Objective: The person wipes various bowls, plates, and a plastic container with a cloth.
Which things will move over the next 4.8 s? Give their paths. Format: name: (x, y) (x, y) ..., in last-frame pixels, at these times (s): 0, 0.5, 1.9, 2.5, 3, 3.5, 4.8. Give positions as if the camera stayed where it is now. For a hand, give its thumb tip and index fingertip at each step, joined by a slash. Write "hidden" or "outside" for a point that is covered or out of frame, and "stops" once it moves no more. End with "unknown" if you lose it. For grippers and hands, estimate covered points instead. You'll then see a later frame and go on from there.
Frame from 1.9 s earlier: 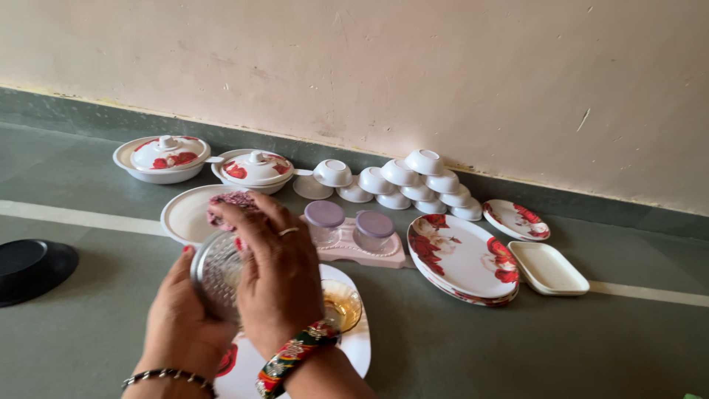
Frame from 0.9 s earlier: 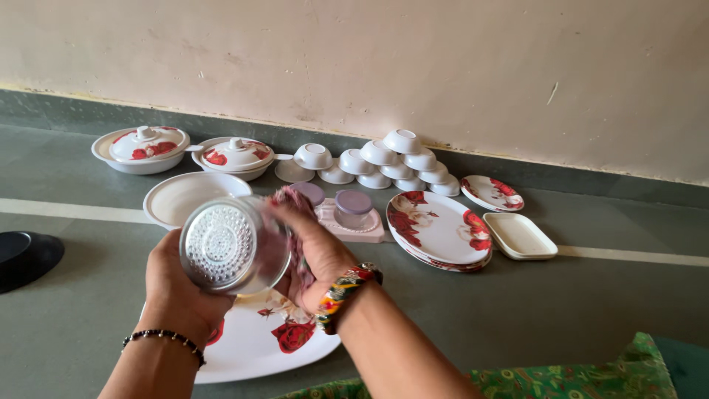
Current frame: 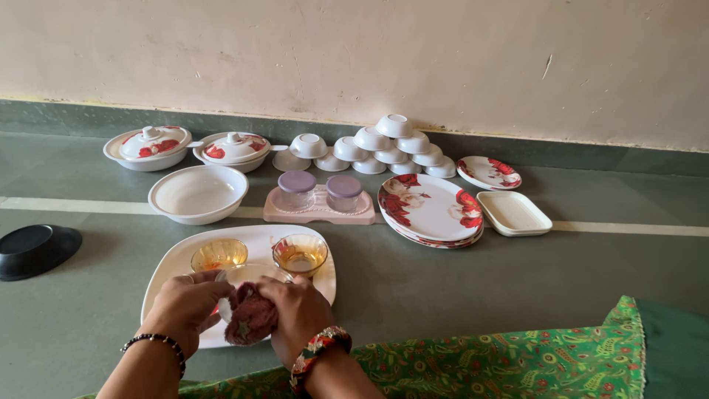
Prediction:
clear glass bowl: (246, 284) (254, 281) (247, 298) stops
pink knitted cloth: (250, 314) (250, 320) (283, 259) (288, 248) (286, 245) (79, 313) outside
left hand: (227, 289)/(223, 278) (229, 298)/(216, 285) (263, 274)/(257, 238) (236, 270)/(229, 246) (218, 254)/(210, 226) (14, 246)/(8, 227) outside
right hand: (276, 316)/(258, 284) (271, 317)/(255, 292) (301, 270)/(297, 240) (302, 261)/(304, 237) (293, 256)/(306, 222) (121, 293)/(98, 253) (6, 313)/outside

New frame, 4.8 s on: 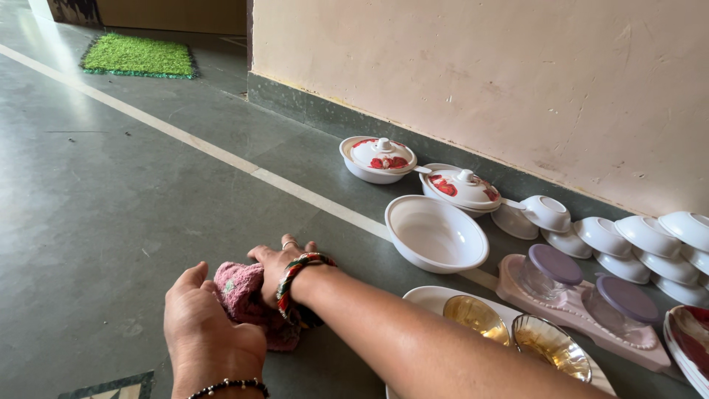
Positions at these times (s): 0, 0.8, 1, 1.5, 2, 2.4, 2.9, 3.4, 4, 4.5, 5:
pink knitted cloth: (249, 299) (254, 261) (276, 243) (556, 331) outside outside outside outside outside outside outside
black bowl: hidden (279, 308) (286, 299) (430, 344) outside outside (563, 398) (548, 395) (532, 390) (534, 380) (536, 370)
left hand: (198, 260)/(228, 258) (237, 254)/(255, 267) (265, 239)/(286, 240) (489, 255)/(516, 257) outside outside outside outside outside outside outside
right hand: (273, 305)/(249, 253) (258, 242)/(256, 236) (291, 233)/(288, 227) (540, 288)/(509, 222) outside outside outside outside outside outside outside

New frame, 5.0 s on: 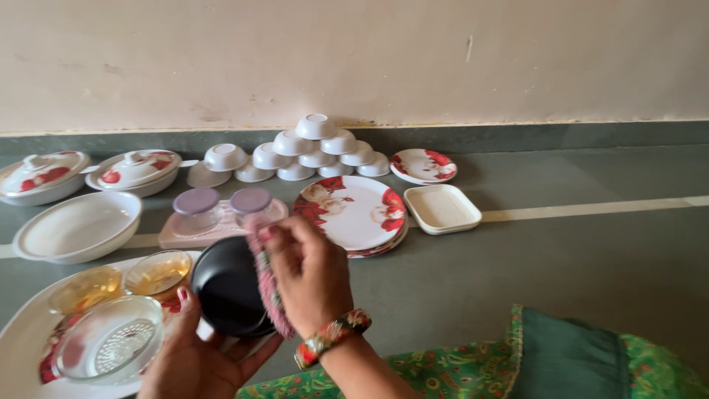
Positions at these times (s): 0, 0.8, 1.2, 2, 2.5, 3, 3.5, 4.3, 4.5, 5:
pink knitted cloth: (266, 275) (167, 303) (189, 295) (224, 253) (265, 250) (297, 217) (276, 317) (310, 292) (317, 287) (324, 234)
black bowl: (236, 286) (195, 315) (201, 302) (216, 275) (259, 219) (315, 210) (315, 201) (319, 181) (305, 217) (304, 223)
left hand: (187, 301)/(211, 293) (128, 299)/(171, 252) (148, 265)/(208, 250) (175, 233)/(244, 217) (224, 163)/(266, 181) (277, 182)/(291, 201) (280, 184)/(301, 200) (312, 178)/(330, 195) (310, 167)/(326, 188) (311, 174)/(325, 192)
right hand: (273, 237)/(275, 240) (169, 352)/(172, 314) (210, 313)/(208, 281) (233, 252)/(230, 240) (274, 230)/(289, 239) (275, 185)/(284, 204) (289, 176)/(279, 206) (312, 177)/(308, 203) (356, 153)/(320, 174) (349, 144)/(314, 180)

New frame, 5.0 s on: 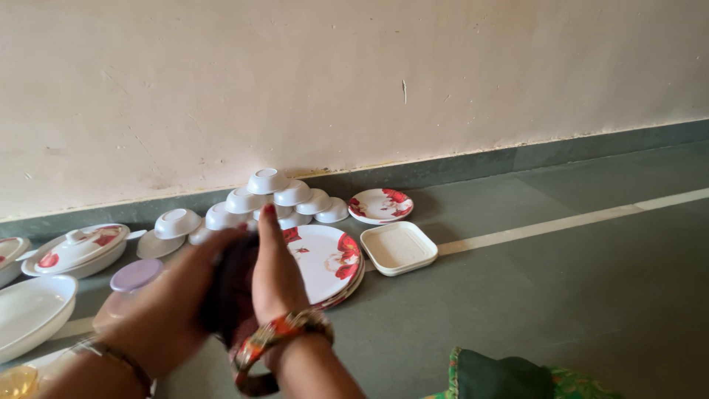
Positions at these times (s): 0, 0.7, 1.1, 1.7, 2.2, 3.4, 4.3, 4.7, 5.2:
pink knitted cloth: (243, 299) (215, 263) (247, 250) (240, 255) (241, 246) hidden hidden (367, 303) (416, 300)
black bowl: (229, 286) (238, 238) (247, 230) (233, 265) (221, 263) (232, 360) (238, 347) (249, 339) (249, 339)
cream square plastic tray: (399, 246) (399, 246) (399, 246) (399, 246) (399, 246) (399, 246) (399, 246) (399, 246) (413, 242)
left hand: (233, 233)/(254, 249) (204, 213)/(236, 241) (236, 215)/(264, 235) (194, 218)/(255, 228) (187, 212)/(238, 225) (196, 386)/(200, 387) outside/(206, 379) (296, 304)/(280, 280) (391, 281)/(379, 259)
right hand: (259, 201)/(234, 240) (198, 231)/(216, 255) (225, 215)/(238, 249) (251, 251)/(252, 234) (244, 246)/(248, 235) (259, 384)/(242, 386) (289, 345)/(276, 325) (353, 268)/(352, 264) (413, 262)/(414, 240)

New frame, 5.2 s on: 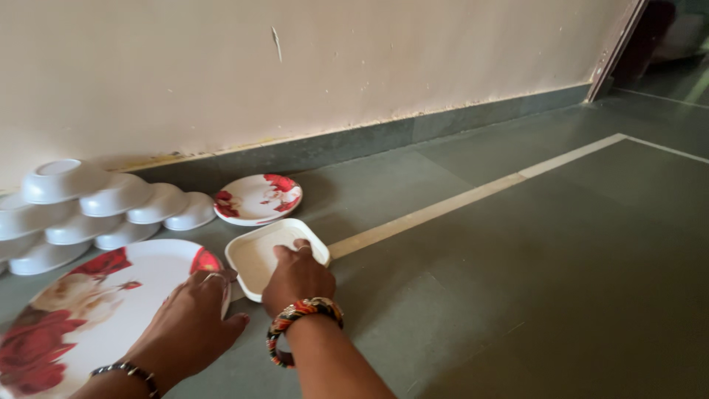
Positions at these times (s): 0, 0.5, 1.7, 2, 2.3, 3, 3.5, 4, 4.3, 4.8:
pink knitted cloth: (275, 345) (335, 318) (273, 328) (258, 331) (252, 308) (87, 249) (83, 282) (53, 282) (47, 272) outside
cream square plastic tray: (275, 255) (277, 252) (271, 310) (275, 311) (260, 307) (175, 252) (54, 291) (66, 292) (50, 288) (28, 295)
cream square plastic tray: (277, 266) (288, 260) (269, 335) (284, 322) stops
left hand: (243, 318)/(227, 285) (265, 314)/(267, 272) (248, 345)/(225, 334) (253, 339)/(232, 365) (239, 313)/(221, 326) (106, 277)/(131, 234) outside outside/(21, 278) outside outside
right hand: (278, 283)/(281, 249) (281, 276)/(279, 274) (257, 321)/(242, 318) (255, 317)/(252, 314) (256, 297)/(256, 289) (127, 257)/(101, 225) (65, 283)/(64, 256) (65, 269)/(64, 236) (34, 275)/(22, 252) outside

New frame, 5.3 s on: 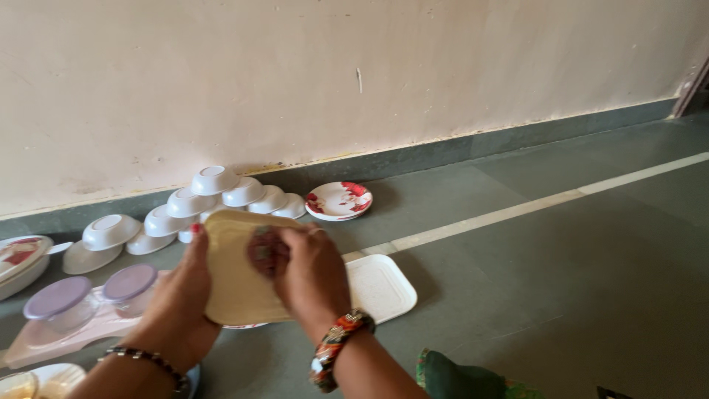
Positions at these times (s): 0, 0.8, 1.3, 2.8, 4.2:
pink knitted cloth: (267, 252) (255, 257) (218, 275) (263, 323) hidden
cream square plastic tray: (255, 268) (253, 280) (247, 277) (228, 271) outside
left hand: (195, 233)/(228, 248) (200, 247)/(236, 254) (184, 240)/(219, 247) (208, 233)/(196, 240) unknown
right hand: (265, 248)/(263, 234) (259, 252)/(255, 243) (236, 271)/(231, 252) (250, 205)/(233, 222) unknown

